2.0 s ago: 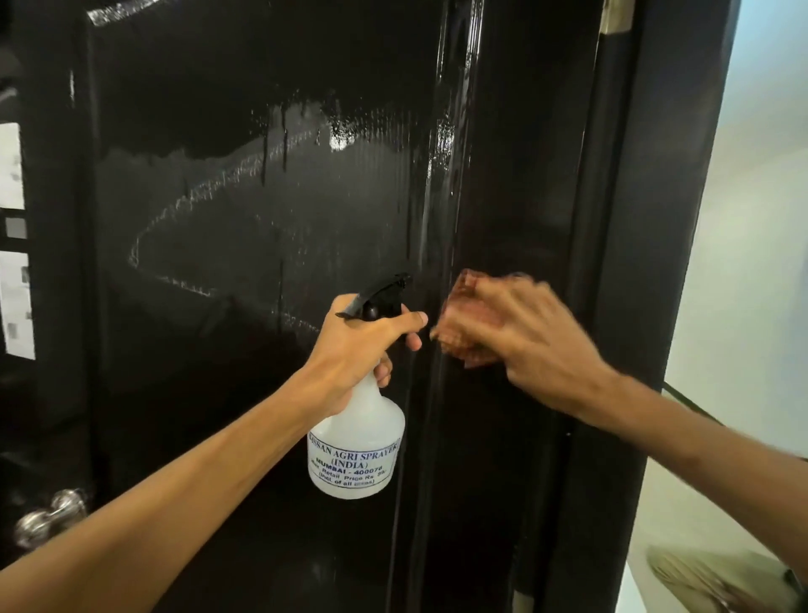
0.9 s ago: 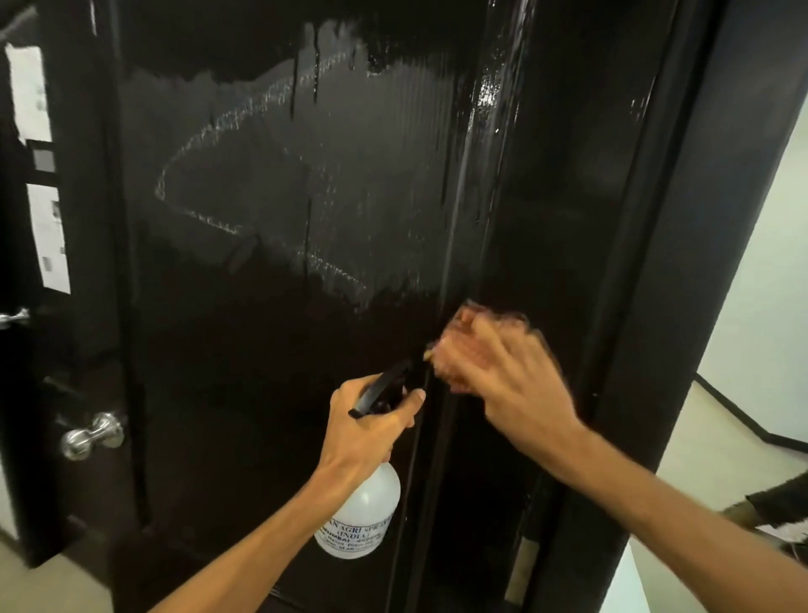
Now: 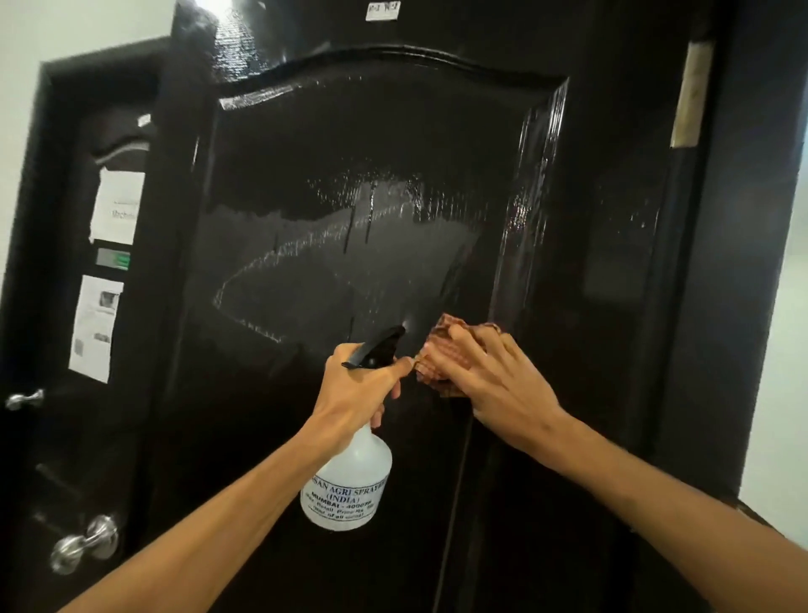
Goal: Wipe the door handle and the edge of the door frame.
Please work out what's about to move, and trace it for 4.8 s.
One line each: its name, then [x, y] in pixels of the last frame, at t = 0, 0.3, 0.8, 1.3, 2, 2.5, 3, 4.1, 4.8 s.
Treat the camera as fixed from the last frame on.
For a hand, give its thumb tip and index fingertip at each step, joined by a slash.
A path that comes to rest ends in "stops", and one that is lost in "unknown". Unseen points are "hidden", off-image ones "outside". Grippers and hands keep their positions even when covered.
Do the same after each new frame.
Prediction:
white spray bottle with black nozzle: [355, 449] [346, 416] [283, 376] [197, 349] [141, 338] [99, 331] [77, 368] [163, 419] [255, 479]
red checkered cloth: [453, 356] [471, 239] [390, 286] [320, 244] [229, 229] [179, 204] [192, 248] [285, 280] [366, 414]
left hand: [408, 360]/[398, 375] [395, 330]/[386, 345] [326, 295]/[321, 305] [247, 279]/[241, 284] [186, 271]/[180, 283] [145, 268]/[141, 276] [127, 302]/[122, 311] [216, 353]/[210, 359] [311, 401]/[304, 407]
right hand: [471, 390]/[433, 344] [488, 271]/[467, 220] [416, 302]/[383, 269] [339, 261]/[314, 225] [245, 242]/[220, 217] [186, 216]/[183, 198] [205, 260]/[188, 237] [315, 298]/[288, 271] [399, 443]/[357, 404]

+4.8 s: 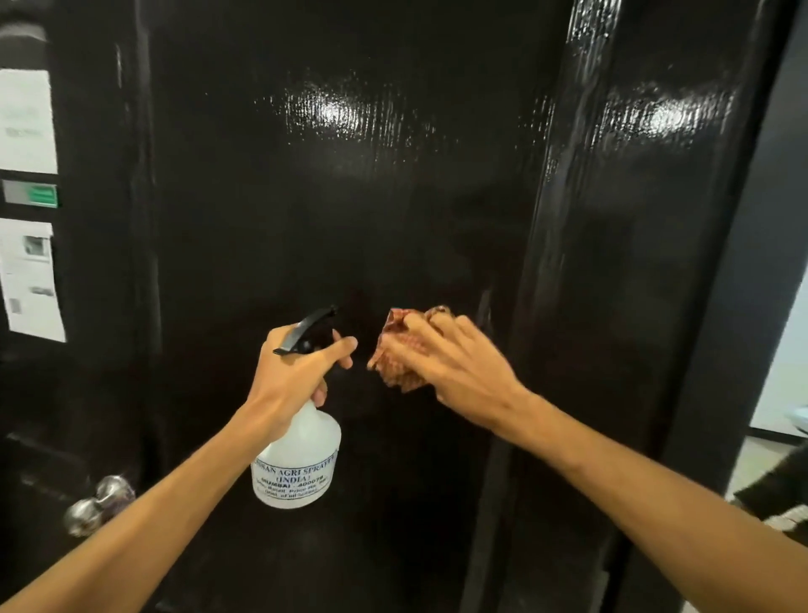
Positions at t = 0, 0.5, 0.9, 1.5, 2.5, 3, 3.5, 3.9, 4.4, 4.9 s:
white spray bottle with black nozzle: [303, 426] [343, 450] [385, 393] [390, 496] [466, 299] [499, 141] [363, 59] [197, 36] [88, 90] [60, 171]
red checkered cloth: [407, 348] [474, 326] [506, 310] [509, 371] [551, 210] outside outside outside outside [112, 63]
left hand: [350, 339]/[341, 346] [394, 365]/[384, 371] [437, 312]/[426, 323] [439, 409]/[429, 417] [538, 200]/[523, 212] [600, 27]/[584, 49] outside outside [118, 8]/[121, 22] [90, 98]/[96, 105]
right hand: [444, 373]/[396, 337] [502, 351]/[460, 312] [525, 326]/[501, 297] [541, 395]/[519, 362] [560, 229]/[556, 184] outside outside outside outside [137, 74]/[112, 44]

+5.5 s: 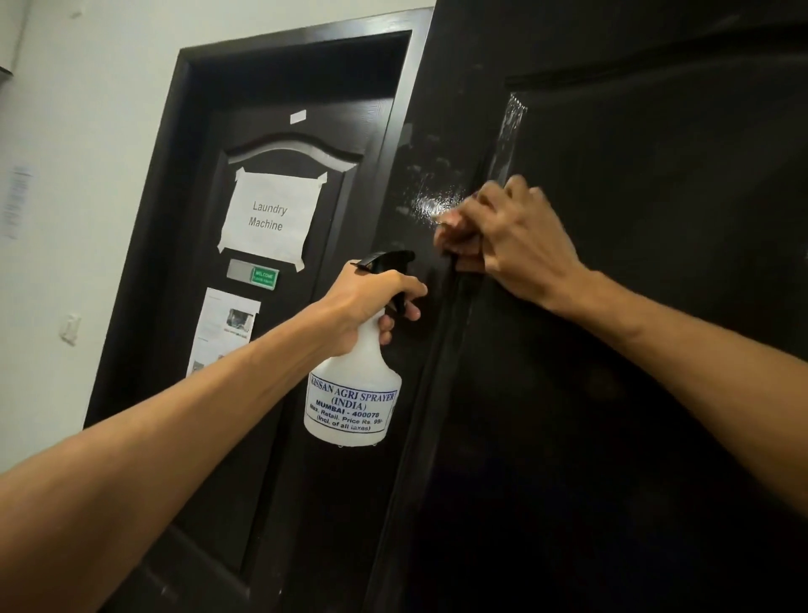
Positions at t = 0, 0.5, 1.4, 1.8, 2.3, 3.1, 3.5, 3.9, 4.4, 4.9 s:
white spray bottle with black nozzle: [360, 360] [348, 307] [318, 355] [361, 451] [343, 562] outside outside outside outside outside
red checkered cloth: [463, 238] [446, 142] [462, 179] [453, 251] [434, 362] [401, 464] [387, 526] [363, 611] outside outside
left hand: [422, 292]/[417, 299] [405, 233]/[400, 242] [379, 285]/[374, 290] [419, 374]/[409, 386] [402, 465]/[395, 474] [381, 604]/outside outside outside outside outside
right hand: [464, 249]/[469, 215] [442, 153]/[451, 111] [458, 196]/[458, 158] [454, 271]/[457, 254] [446, 372]/[444, 362] [423, 482]/[409, 460] [405, 545]/[395, 525] outside outside outside

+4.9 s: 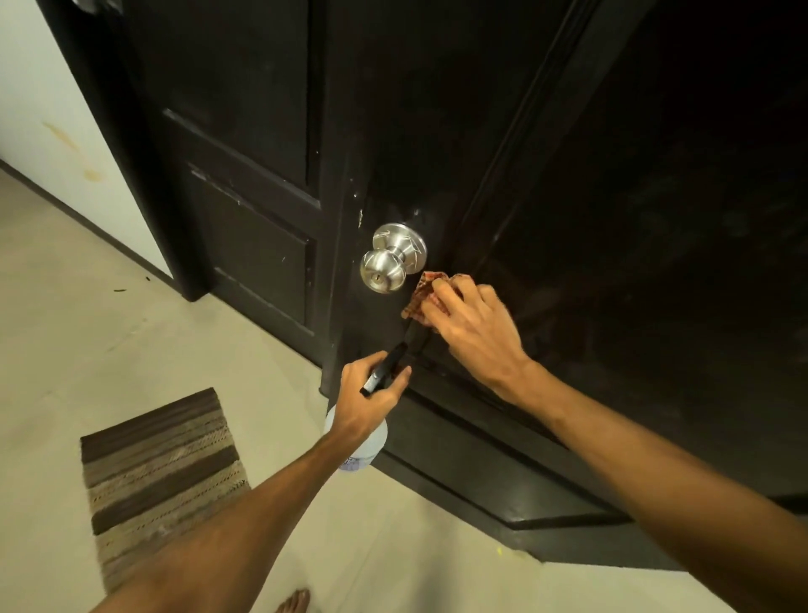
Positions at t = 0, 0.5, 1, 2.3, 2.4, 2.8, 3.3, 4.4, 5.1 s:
white spray bottle with black nozzle: [364, 423] [356, 426] [343, 434] [327, 428] [319, 417] [304, 407] [319, 418] [393, 418] [442, 430]
red checkered cloth: [428, 297] [426, 314] [403, 361] [390, 335] [392, 305] [359, 278] [439, 384] [581, 364] [545, 408]
left hand: [409, 368]/[403, 373] [399, 384]/[393, 381] [388, 388]/[378, 385] [369, 384]/[358, 377] [358, 373]/[351, 369] [340, 361]/[336, 363] [358, 371]/[354, 365] [445, 375]/[440, 379] [492, 397]/[488, 397]
right hand: [443, 306]/[436, 296] [433, 331]/[425, 318] [416, 375]/[401, 351] [406, 353]/[401, 326] [410, 324]/[397, 302] [376, 295]/[361, 269] [455, 400]/[453, 375] [579, 383]/[590, 356] [552, 420]/[558, 398]

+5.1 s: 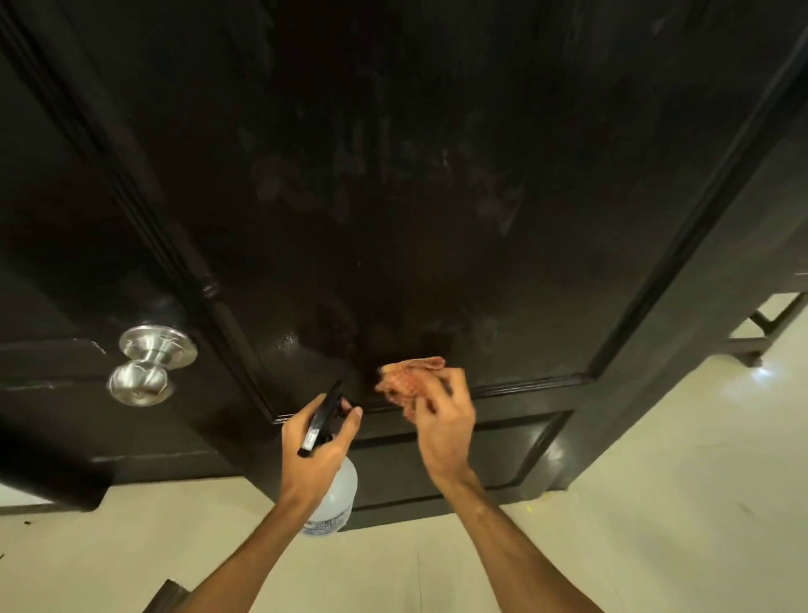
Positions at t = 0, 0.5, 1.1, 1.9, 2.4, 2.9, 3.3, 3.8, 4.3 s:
white spray bottle with black nozzle: [326, 474] [395, 460] [479, 455] [426, 473] [346, 499] [275, 526] [238, 545] [315, 498] [305, 470]
red checkered cloth: [412, 383] [568, 356] [603, 375] [517, 391] [412, 401] [336, 411] [290, 425] [377, 385] [440, 309]
left hand: [357, 409]/[352, 412] [425, 398]/[422, 408] [512, 404]/[508, 408] [453, 419]/[452, 422] [372, 438]/[368, 441] [302, 457]/[297, 460] [264, 472]/[260, 466] [343, 429]/[338, 435] [336, 399]/[331, 402]
right hand: [425, 389]/[416, 367] [569, 361]/[585, 344] [598, 384]/[617, 365] [517, 398]/[542, 371] [415, 411]/[449, 382] [337, 418]/[372, 390] [293, 425]/[318, 396] [386, 398]/[383, 372] [444, 326]/[449, 300]

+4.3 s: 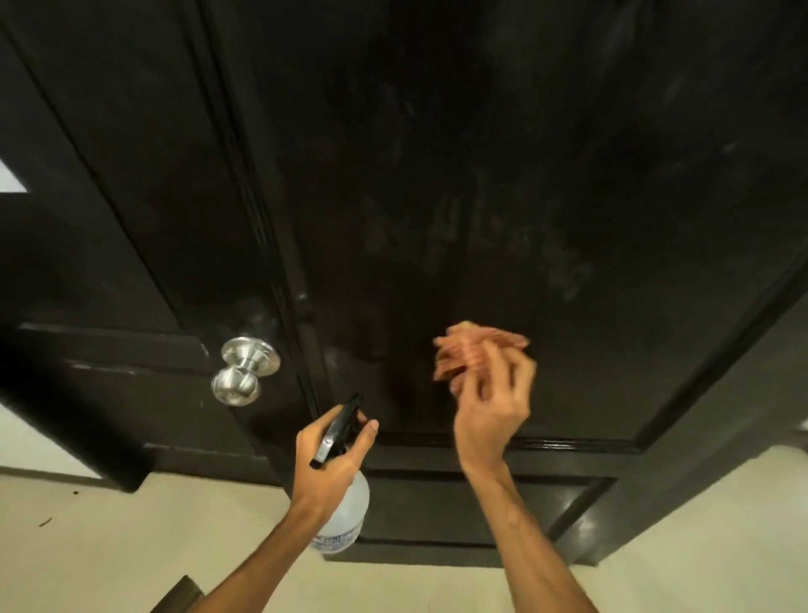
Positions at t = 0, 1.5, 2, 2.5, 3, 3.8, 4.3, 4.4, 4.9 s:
white spray bottle with black nozzle: [340, 490] [384, 443] [459, 447] [431, 440] [327, 443] [561, 403] [711, 414] [708, 418] [698, 440]
red checkered cloth: [476, 353] [465, 316] [710, 304] [597, 200] [269, 163] outside outside [778, 233] [729, 312]
left hand: [373, 427]/[368, 429] [423, 364]/[407, 364] [497, 379]/[494, 386] [467, 357]/[461, 366] [369, 356]/[354, 346] [596, 328]/[589, 331] [747, 337]/[724, 345] [741, 335]/[724, 345] [738, 361]/[718, 372]
right hand: [479, 369]/[485, 345] [480, 340]/[459, 301] [684, 320]/[730, 294] [586, 232]/[609, 171] [309, 196]/[250, 130] outside outside [790, 252]/[797, 229] [749, 327]/[741, 316]

